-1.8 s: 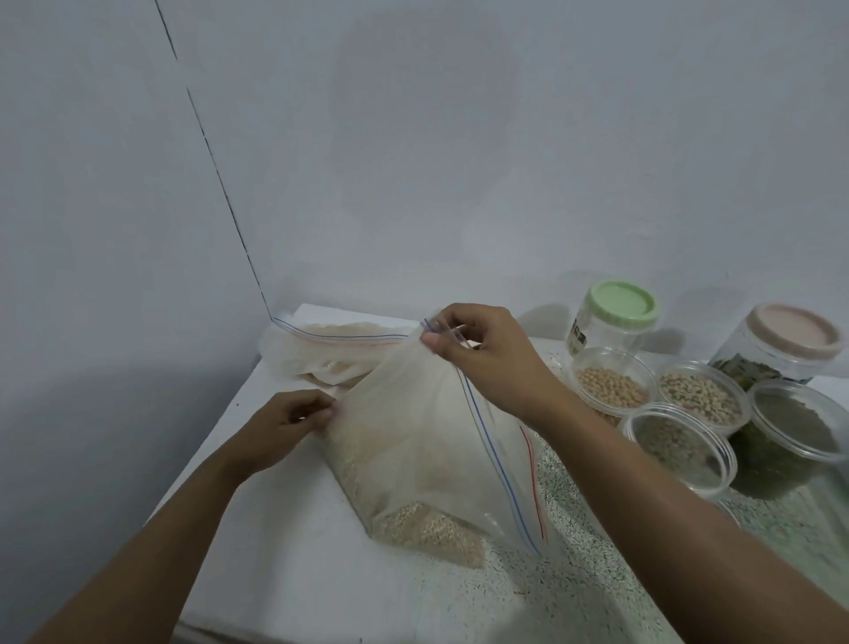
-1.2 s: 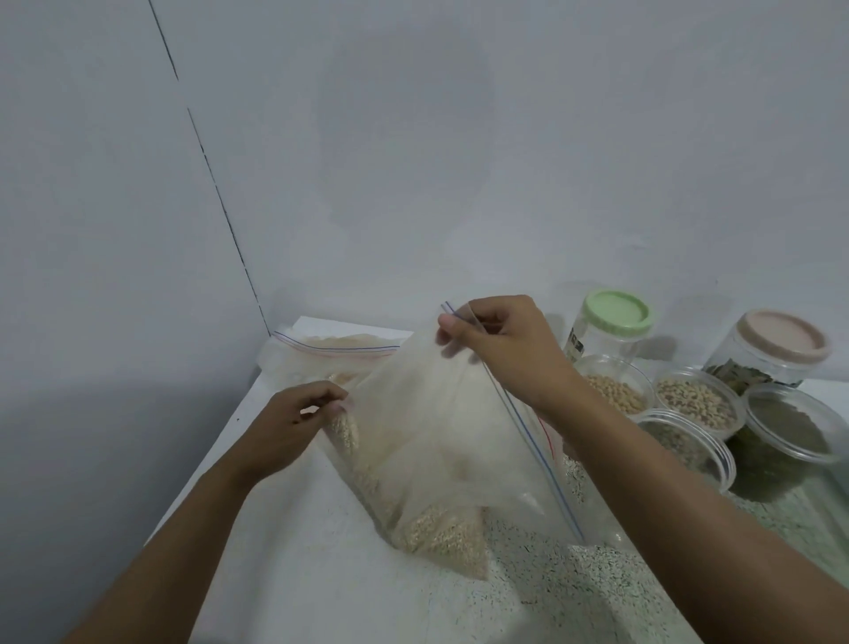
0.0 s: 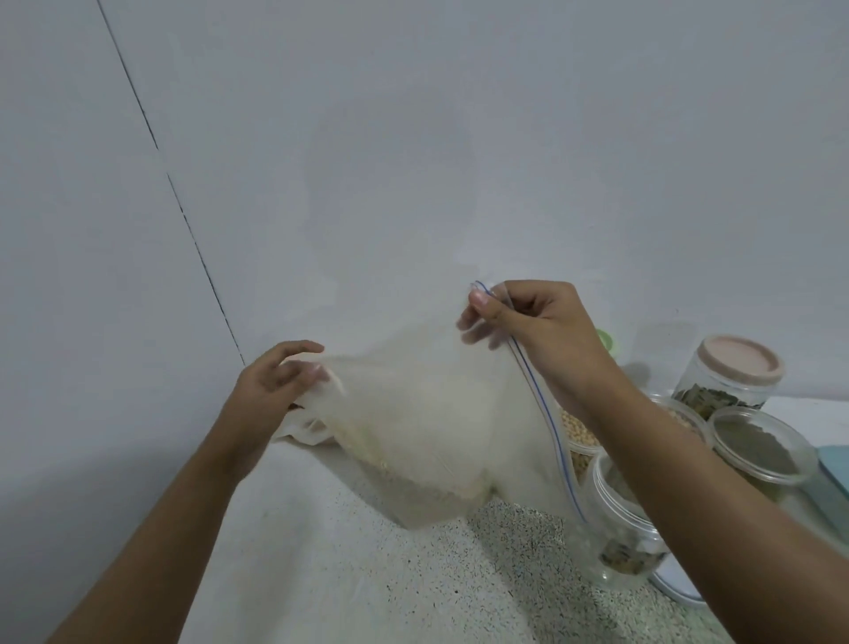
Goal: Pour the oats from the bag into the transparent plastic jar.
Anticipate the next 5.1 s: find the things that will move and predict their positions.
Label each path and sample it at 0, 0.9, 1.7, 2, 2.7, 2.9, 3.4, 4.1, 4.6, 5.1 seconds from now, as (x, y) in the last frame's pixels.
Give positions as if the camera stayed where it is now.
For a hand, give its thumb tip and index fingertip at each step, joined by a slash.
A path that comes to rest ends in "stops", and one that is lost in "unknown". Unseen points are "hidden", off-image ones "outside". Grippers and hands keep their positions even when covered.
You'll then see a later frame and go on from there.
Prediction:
zip bag of oats: (444, 414) (439, 398) (489, 302) (519, 288) (561, 296) (572, 307) (586, 321) (604, 325) (597, 317) (596, 316)
left hand: (324, 364)/(328, 354) (305, 350)/(322, 361) (339, 184)/(355, 199) (368, 162)/(386, 175) (417, 140)/(435, 159) (427, 141)/(449, 160) (444, 153)/(471, 169) (470, 151)/(501, 170) (470, 150)/(495, 165) (467, 145)/(490, 162)
right hand: (477, 292)/(471, 324) (507, 275)/(491, 302) (625, 135)/(595, 169) (683, 120)/(656, 157) (773, 143)/(747, 177) (784, 164)/(770, 196) (791, 194)/(780, 221) (821, 222)/(805, 251) (810, 215)/(794, 243) (809, 211)/(793, 239)

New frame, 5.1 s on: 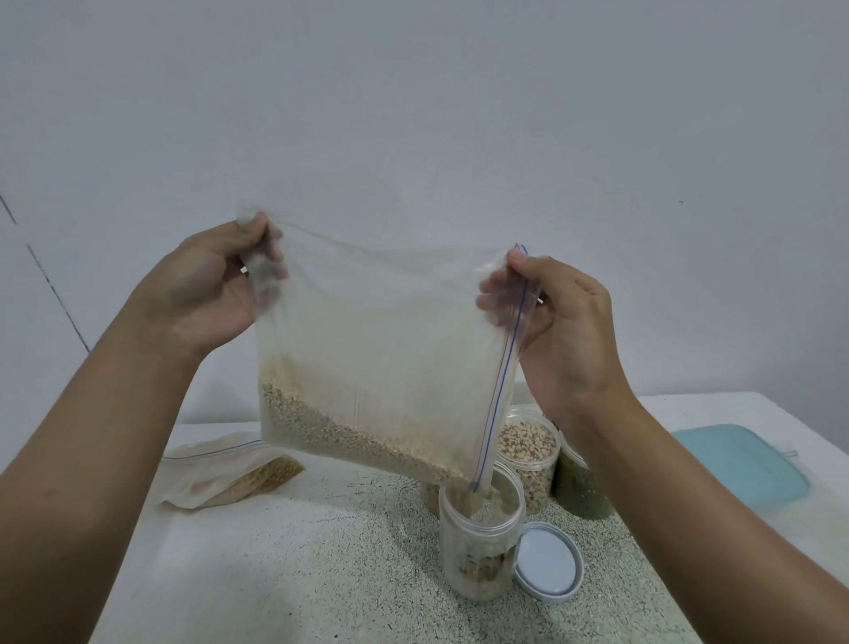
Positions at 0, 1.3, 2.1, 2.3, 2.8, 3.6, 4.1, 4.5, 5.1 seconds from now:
left hand: (269, 218)/(275, 233) (280, 209)/(287, 226) (272, 208)/(281, 226) (271, 207)/(279, 224) (272, 209)/(277, 225) (277, 207)/(282, 221) stops

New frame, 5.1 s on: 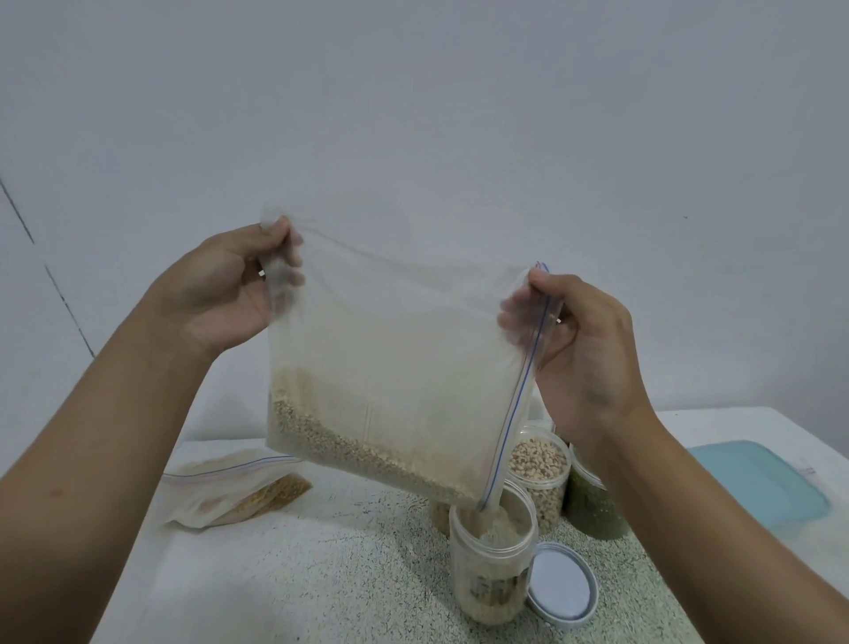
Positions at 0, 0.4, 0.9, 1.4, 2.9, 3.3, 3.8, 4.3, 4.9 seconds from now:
zip bag of oats: (395, 365) (395, 363) (394, 360) (397, 359) (400, 364) (396, 360) (407, 353) (415, 357) (400, 361)
left hand: (293, 224)/(298, 236) (294, 220)/(300, 236) (295, 216)/(301, 232) (297, 214)/(304, 229) (303, 214)/(308, 231) (302, 210)/(307, 225) (314, 210)/(320, 228) (320, 214)/(328, 232) (303, 209)/(312, 223)
right hand: (529, 278)/(526, 297) (529, 277)/(529, 294) (527, 276)/(528, 294) (530, 274)/(531, 292) (548, 279)/(544, 293) (535, 274)/(534, 290) (543, 271)/(543, 284) (553, 276)/(552, 290) (540, 280)/(541, 292)

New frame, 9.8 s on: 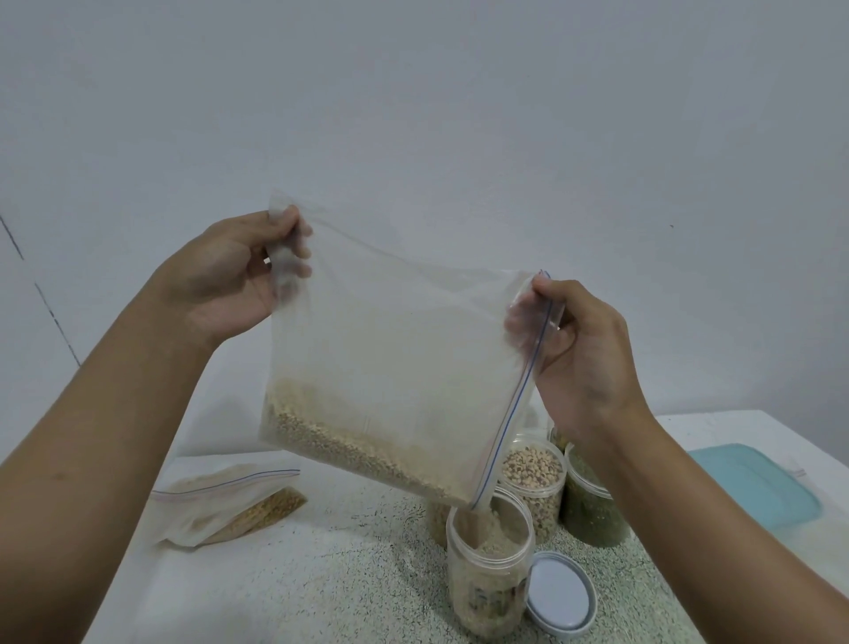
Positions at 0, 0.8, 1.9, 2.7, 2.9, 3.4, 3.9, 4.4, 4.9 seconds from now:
zip bag of oats: (394, 361) (414, 366) (388, 365) (397, 357) (403, 359) (415, 362) (417, 368) (398, 370) (411, 363)
left hand: (301, 213)/(308, 232) (320, 215)/(329, 238) (291, 208)/(298, 229) (302, 202)/(312, 225) (310, 206)/(319, 228) (322, 205)/(329, 229) (327, 209)/(336, 234) (310, 207)/(320, 234) (323, 208)/(333, 235)
right hand: (532, 281)/(531, 296) (555, 285)/(563, 296) (532, 285)/(538, 298) (541, 278)/(542, 288) (546, 279)/(545, 292) (562, 282)/(576, 298) (565, 290)/(579, 303) (545, 294)/(557, 309) (554, 286)/(562, 302)

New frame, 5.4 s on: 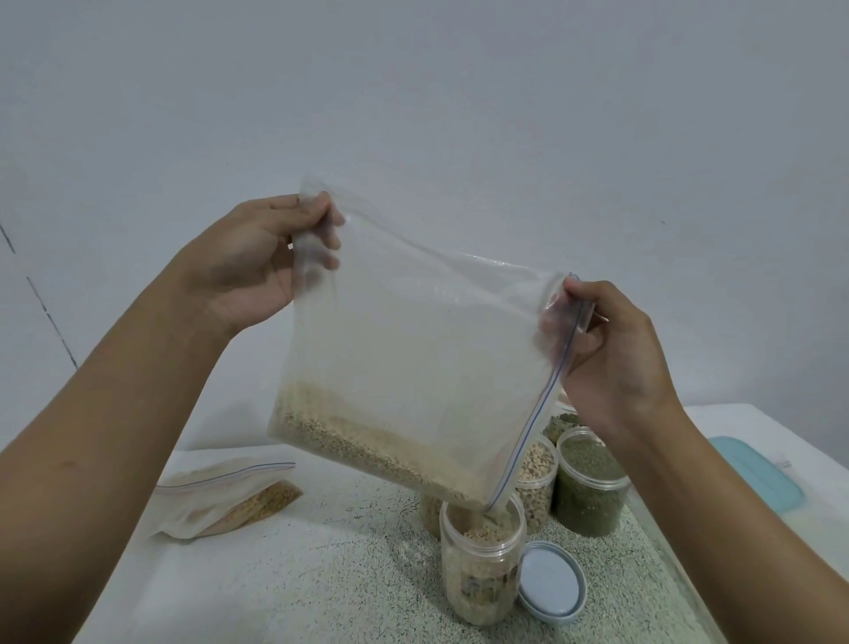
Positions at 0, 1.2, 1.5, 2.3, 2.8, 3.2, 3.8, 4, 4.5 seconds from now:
zip bag of oats: (417, 357) (405, 356) (414, 356) (403, 349) (400, 351) (414, 352) (416, 347) (408, 347) (403, 351)
left hand: (331, 201)/(343, 226) (324, 194)/(334, 221) (333, 198)/(342, 224) (331, 193)/(342, 220) (329, 196)/(339, 221) (348, 193)/(359, 220) (354, 191)/(364, 218) (343, 191)/(355, 217) (341, 183)/(354, 211)
right hand: (561, 281)/(572, 293) (556, 286)/(564, 293) (562, 283)/(571, 296) (544, 285)/(551, 295) (545, 292)/(551, 297) (560, 291)/(562, 292) (562, 288)/(563, 289) (554, 288)/(554, 290) (556, 292)/(556, 294)

